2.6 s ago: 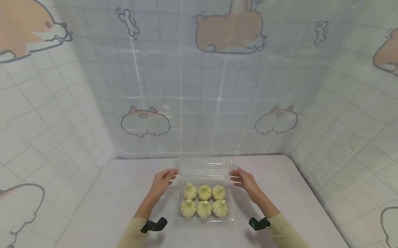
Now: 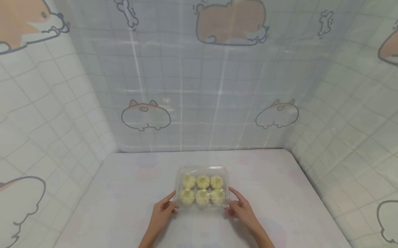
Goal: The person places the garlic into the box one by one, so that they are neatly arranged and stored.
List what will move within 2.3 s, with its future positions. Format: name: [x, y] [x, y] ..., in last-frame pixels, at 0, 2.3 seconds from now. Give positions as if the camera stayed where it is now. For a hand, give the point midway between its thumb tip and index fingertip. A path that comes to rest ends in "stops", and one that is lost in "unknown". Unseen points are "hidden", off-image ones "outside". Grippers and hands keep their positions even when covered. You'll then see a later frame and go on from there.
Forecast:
left hand: [166, 198] [134, 187]

